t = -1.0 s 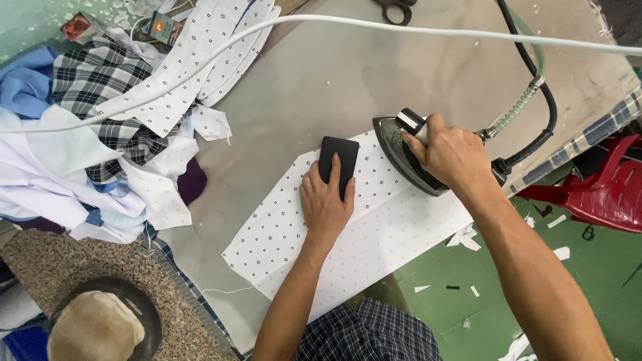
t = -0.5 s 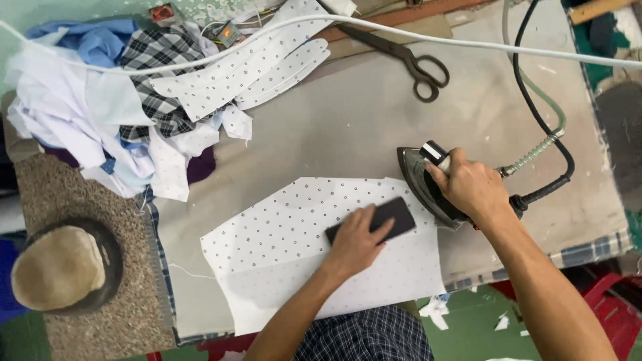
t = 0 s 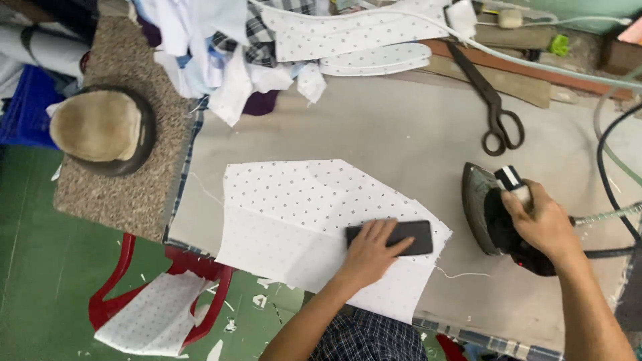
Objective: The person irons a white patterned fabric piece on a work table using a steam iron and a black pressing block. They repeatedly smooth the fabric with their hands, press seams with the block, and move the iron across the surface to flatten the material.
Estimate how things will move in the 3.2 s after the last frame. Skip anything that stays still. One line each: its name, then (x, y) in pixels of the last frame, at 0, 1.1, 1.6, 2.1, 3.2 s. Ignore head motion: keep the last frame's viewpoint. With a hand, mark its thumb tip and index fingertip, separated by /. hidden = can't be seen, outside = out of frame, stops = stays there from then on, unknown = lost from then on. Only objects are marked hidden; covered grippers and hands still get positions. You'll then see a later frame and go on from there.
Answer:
steam iron: (504, 219) (231, 174) (322, 213) (495, 270) (570, 212)
black pressing block: (391, 239) (226, 222) (239, 220) (377, 238) (555, 148)
left hand: (396, 255)/(411, 236) (232, 223)/(214, 211) (254, 231)/(249, 213) (364, 249)/(391, 237) (451, 236)/(450, 208)
right hand: (507, 195)/(522, 185) (211, 172)/(229, 155) (302, 198)/(325, 197) (487, 240)/(507, 255) (584, 178)/(608, 184)

